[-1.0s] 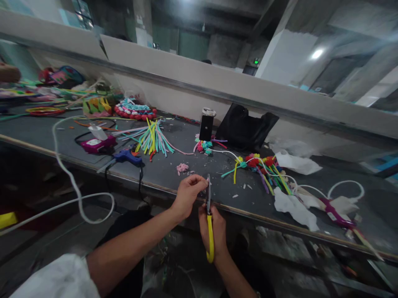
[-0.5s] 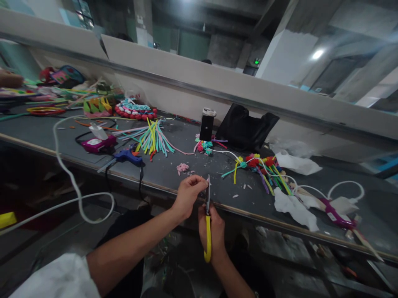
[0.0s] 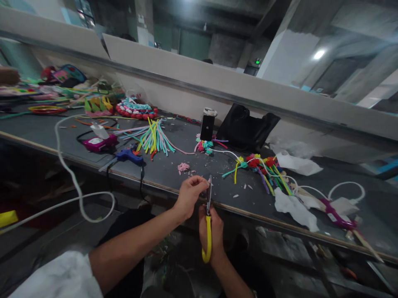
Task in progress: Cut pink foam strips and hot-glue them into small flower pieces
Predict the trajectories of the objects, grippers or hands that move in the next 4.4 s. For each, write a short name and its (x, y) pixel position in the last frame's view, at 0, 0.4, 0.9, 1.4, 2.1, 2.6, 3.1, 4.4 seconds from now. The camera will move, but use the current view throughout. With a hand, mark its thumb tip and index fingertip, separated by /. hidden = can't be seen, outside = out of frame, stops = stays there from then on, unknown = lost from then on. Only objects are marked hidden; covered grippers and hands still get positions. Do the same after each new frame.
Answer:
scissors with red and yellow handles: (208, 216) (209, 215) (209, 215) (219, 213) (236, 208) (231, 211) hidden (208, 220)
left hand: (209, 184)/(208, 187) (209, 186)/(208, 189) (209, 186)/(207, 189) (210, 187)/(207, 191) (213, 197)/(213, 200) (218, 202)/(215, 205) (210, 187)/(208, 188) (209, 190)/(207, 194)
right hand: (202, 208)/(199, 206) (203, 207)/(199, 206) (201, 208)/(199, 206) (211, 203)/(209, 209) (228, 198)/(224, 199) (223, 200)/(220, 200) unknown

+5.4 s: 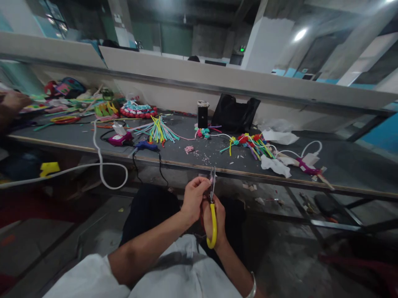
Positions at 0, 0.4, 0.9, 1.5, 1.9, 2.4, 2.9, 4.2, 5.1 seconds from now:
scissors with red and yellow handles: (212, 204) (214, 206) (228, 197) (225, 171) (225, 162) stops
small pink snippet: (211, 180) (211, 187) (205, 171) (217, 146) (223, 147) (218, 156) (209, 158) hidden hidden
left hand: (211, 183)/(209, 186) (211, 187)/(209, 191) (205, 173)/(204, 177) (218, 147)/(213, 148) (225, 146)/(220, 146) (209, 153)/(206, 153) (209, 155)/(208, 159) (184, 144)/(185, 146) (184, 139)/(186, 134)
right hand: (205, 198)/(201, 198) (206, 199)/(202, 199) (220, 193)/(224, 189) (228, 168)/(223, 159) (226, 155)/(223, 150) (219, 152)/(216, 157) (211, 156)/(209, 163) (191, 137)/(190, 137) (201, 143)/(199, 145)

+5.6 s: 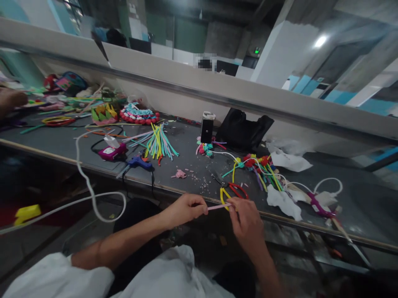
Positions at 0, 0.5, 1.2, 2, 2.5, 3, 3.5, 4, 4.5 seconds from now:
long pink strip: (216, 207) (211, 215) (205, 227) (192, 244) (188, 246) (194, 241) (206, 222) (214, 219) (207, 224)
left hand: (210, 208)/(207, 215) (212, 211)/(212, 216) (205, 221)/(206, 227) (209, 229)/(202, 239) (217, 232)/(207, 244) (217, 231)/(211, 236) (213, 210)/(212, 212) (210, 213)/(209, 218) (206, 223)/(205, 227)
right hand: (231, 208)/(227, 203) (206, 228)/(198, 225) (202, 233)/(199, 240) (207, 234)/(206, 239) (212, 235)/(212, 243) (216, 225)/(215, 234) (203, 221)/(200, 221) (221, 220)/(215, 222) (213, 226)/(208, 216)

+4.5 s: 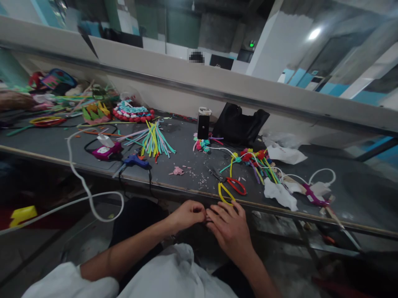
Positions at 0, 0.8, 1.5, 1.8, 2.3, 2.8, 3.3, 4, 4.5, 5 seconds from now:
long pink strip: (206, 219) (163, 223) (166, 227) (161, 223) (184, 221) (209, 220) (213, 213) (194, 229) (187, 230) (182, 231)
blue hot glue gun: (136, 161) (136, 161) (136, 161) (136, 161) (136, 161) (136, 161) (136, 161) (136, 161) (131, 162) (172, 154)
left hand: (205, 218)/(204, 222) (201, 231)/(202, 237) (198, 237)/(198, 244) (197, 236)/(199, 243) (198, 233)/(200, 238) (206, 221)/(207, 229) (213, 214)/(210, 222) (194, 214)/(192, 218) unknown
right hand: (212, 220)/(207, 211) (208, 228)/(206, 234) (204, 235)/(203, 242) (206, 234)/(204, 241) (206, 232)/(205, 235) (215, 220)/(213, 222) (220, 213)/(215, 213) (192, 190)/(188, 180) (137, 167)/(137, 159) (175, 163)/(171, 162)

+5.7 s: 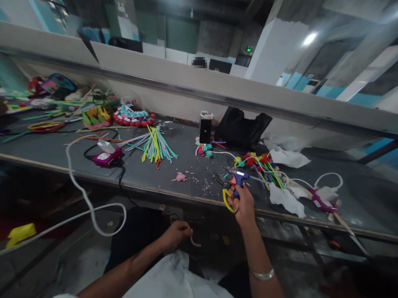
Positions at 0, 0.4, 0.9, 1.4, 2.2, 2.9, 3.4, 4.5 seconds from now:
long pink strip: (193, 242) (193, 242) (192, 242) (193, 245) (209, 225) (218, 219) (227, 222) (224, 221)
blue hot glue gun: (239, 178) (240, 175) (235, 174) (226, 169) (220, 173) stops
left hand: (194, 232)/(189, 236) (194, 231)/(189, 236) (193, 232)/(190, 237) (193, 237)/(191, 240) (202, 213)/(204, 220) (214, 216)/(216, 221) (227, 226)/(227, 235) (224, 218)/(223, 226)
right hand: (235, 185)/(237, 187) (236, 183)/(238, 184) (235, 179)/(233, 183) (229, 172)/(225, 178) (215, 207)/(211, 202) (225, 226)/(221, 231) (230, 218)/(227, 223) (226, 226)/(222, 232)

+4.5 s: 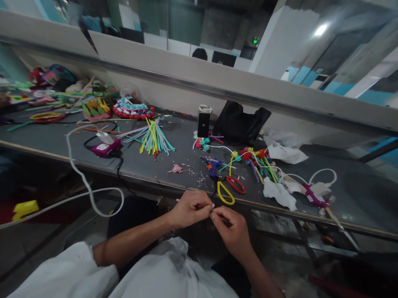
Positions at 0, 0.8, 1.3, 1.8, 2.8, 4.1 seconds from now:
long pink strip: (213, 209) (211, 206) (209, 206) (210, 199) (216, 205) (212, 204)
left hand: (213, 206)/(211, 214) (211, 207)/(210, 214) (207, 208)/(209, 214) (207, 199)/(206, 205) (214, 206)/(216, 210) (211, 204)/(209, 211)
right hand: (214, 213)/(210, 219) (214, 207)/(210, 213) (213, 205)/(210, 210) (212, 205)/(208, 206) (216, 202)/(215, 208) (212, 208)/(211, 216)

